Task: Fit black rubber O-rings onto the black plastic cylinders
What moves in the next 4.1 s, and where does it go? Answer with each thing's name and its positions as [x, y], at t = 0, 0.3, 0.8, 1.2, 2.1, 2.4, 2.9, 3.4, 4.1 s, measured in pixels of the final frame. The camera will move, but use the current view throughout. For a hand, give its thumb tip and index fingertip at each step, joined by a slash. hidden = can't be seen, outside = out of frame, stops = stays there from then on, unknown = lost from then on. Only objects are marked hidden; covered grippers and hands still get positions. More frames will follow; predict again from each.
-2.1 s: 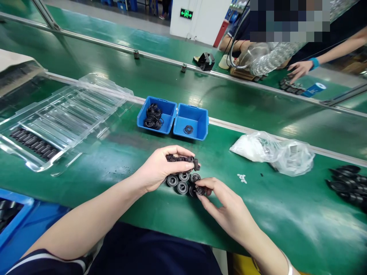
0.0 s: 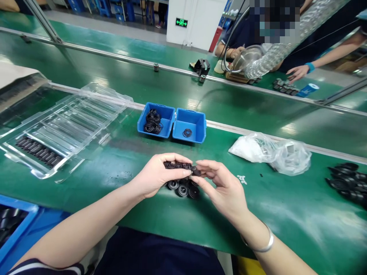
bunch of black rubber rings: [178, 167] [164, 153] [166, 155] [165, 155] [160, 149] [160, 149] [161, 150] [163, 153] [169, 166]
black rubber ring: [196, 171] [193, 175] [190, 178] [190, 177] [190, 177] [189, 177] [188, 175] [191, 178] [191, 179]
left hand: [192, 172]/[191, 163] [178, 156]/[177, 148] [178, 159]/[179, 150] [178, 158]/[178, 149] [173, 152]/[172, 143] [173, 152]/[173, 144] [173, 153]/[173, 144] [174, 155]/[176, 147] [181, 174]/[186, 157]
right hand: [195, 178]/[197, 163] [193, 178]/[186, 173] [189, 181]/[183, 173] [189, 180]/[184, 172] [188, 180]/[181, 171] [189, 181]/[182, 172] [188, 179]/[183, 169] [188, 181]/[183, 168] [200, 175]/[200, 165]

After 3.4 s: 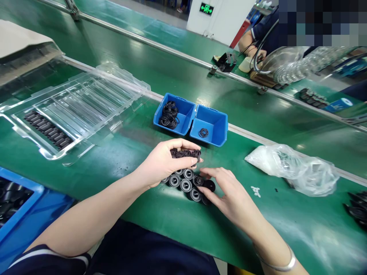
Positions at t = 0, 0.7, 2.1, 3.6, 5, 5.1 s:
bunch of black rubber rings: [186, 154] [191, 170] [184, 157] [185, 158] [182, 155] [183, 155]
black rubber ring: hidden [236, 180] [200, 196] [195, 200] hidden hidden
left hand: [200, 160]/[201, 149] [205, 181]/[212, 164] [198, 164]/[201, 157] [199, 164]/[200, 157] [196, 160]/[198, 152] [197, 160]/[198, 153]
right hand: [204, 187]/[201, 172] [225, 186]/[227, 175] [200, 200]/[193, 189] [198, 207]/[191, 195] [190, 191]/[187, 173] [189, 190]/[185, 173]

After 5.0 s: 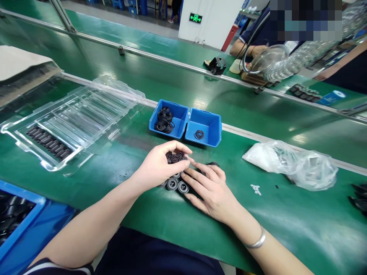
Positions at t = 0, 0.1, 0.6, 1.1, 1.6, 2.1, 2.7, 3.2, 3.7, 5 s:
bunch of black rubber rings: [176, 157] [177, 158] [176, 159] [177, 158] [177, 159] [178, 161] [178, 162] [179, 163] [186, 171] hidden
black plastic cylinder: hidden hidden hidden hidden [211, 174] [217, 176] [220, 178] [222, 180] [220, 180] [227, 225]
black plastic cylinder: hidden hidden hidden hidden [200, 173] [200, 173] [200, 173] [208, 176] stops
black plastic cylinder: hidden hidden hidden [203, 181] [201, 183] [203, 184] [204, 184] [211, 188] stops
black plastic cylinder: hidden hidden hidden [211, 188] [213, 190] [214, 192] [216, 193] [224, 193] [225, 199] [225, 199]
left hand: [190, 162]/[191, 154] [190, 162]/[191, 155] [191, 163]/[192, 155] [192, 163]/[192, 155] [195, 163]/[192, 156] [196, 165]/[191, 157] [198, 165]/[190, 157] [197, 166]/[192, 158] [203, 178]/[199, 169] [203, 248]/[217, 235]
right hand: [188, 194]/[183, 175] [187, 193]/[182, 176] [190, 193]/[186, 174] [194, 196]/[198, 167] [208, 175]/[205, 169] [214, 179]/[213, 171] [199, 202]/[199, 167] [210, 200]/[216, 167] [226, 184]/[217, 170] [236, 226]/[224, 212]

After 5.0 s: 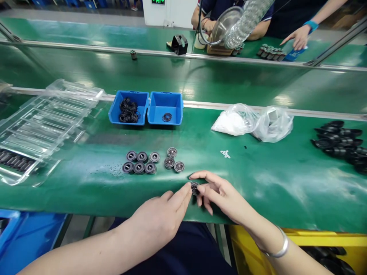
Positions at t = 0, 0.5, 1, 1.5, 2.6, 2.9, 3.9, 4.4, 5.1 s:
black plastic cylinder: [194, 188] [197, 188] [198, 187] [198, 189] [195, 184] [194, 184] [194, 183] [193, 181] [193, 178]
left hand: [175, 213]/[188, 199] [169, 212]/[191, 194] [169, 211]/[192, 194] [171, 215]/[194, 197] [173, 214]/[193, 193] [176, 212]/[193, 192] [181, 210]/[197, 192] [180, 211]/[194, 194] [179, 209]/[193, 195]
right hand: [198, 186]/[192, 179] [195, 179]/[193, 183] [199, 181]/[191, 180] [205, 189]/[195, 180] [199, 178]/[190, 177] [198, 177]/[188, 178] [199, 176]/[190, 174] [197, 175]/[190, 175] [195, 169]/[186, 173]

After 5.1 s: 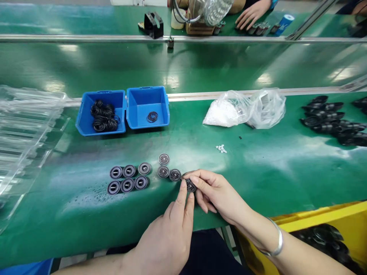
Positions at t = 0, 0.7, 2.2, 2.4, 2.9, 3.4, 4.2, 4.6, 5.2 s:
bunch of black rubber rings: hidden hidden [98, 221] [100, 218] [96, 218] [92, 208] [98, 203] [102, 211] [89, 205]
black plastic cylinder: [190, 186] [189, 167] [180, 150] stops
black rubber ring: hidden hidden hidden hidden [114, 205] [134, 169] [120, 174] [120, 174] hidden
left hand: [180, 223]/[193, 202] [181, 220]/[195, 194] [104, 216]/[114, 198] [78, 201]/[115, 187] [111, 216]/[112, 194] [101, 205]/[106, 188] [105, 204]/[111, 183] [114, 211]/[112, 192] [96, 205]/[100, 191]
right hand: [191, 176]/[182, 179] [196, 164]/[184, 160] [130, 216]/[124, 190] [127, 208]/[119, 198] [128, 204]/[123, 198] [139, 171]/[130, 167] [133, 180]/[121, 164] [124, 196]/[119, 189] [134, 188]/[115, 184]

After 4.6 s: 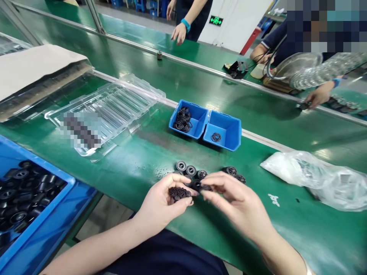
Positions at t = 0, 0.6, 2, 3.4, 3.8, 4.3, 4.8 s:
bunch of black rubber rings: [179, 193] [173, 183] [165, 173] [158, 166] [157, 166] [158, 165] [161, 166]
left hand: [192, 199]/[190, 184] [182, 186]/[183, 178] [173, 177]/[173, 168] [164, 169]/[164, 159] [164, 169]/[166, 160] [165, 169]/[164, 159] [167, 171]/[166, 161]
right hand: [205, 193]/[201, 185] [203, 191]/[193, 178] [194, 173]/[188, 165] [184, 167]/[177, 161] [181, 171]/[178, 154] [183, 177]/[179, 163] [184, 177]/[179, 163]

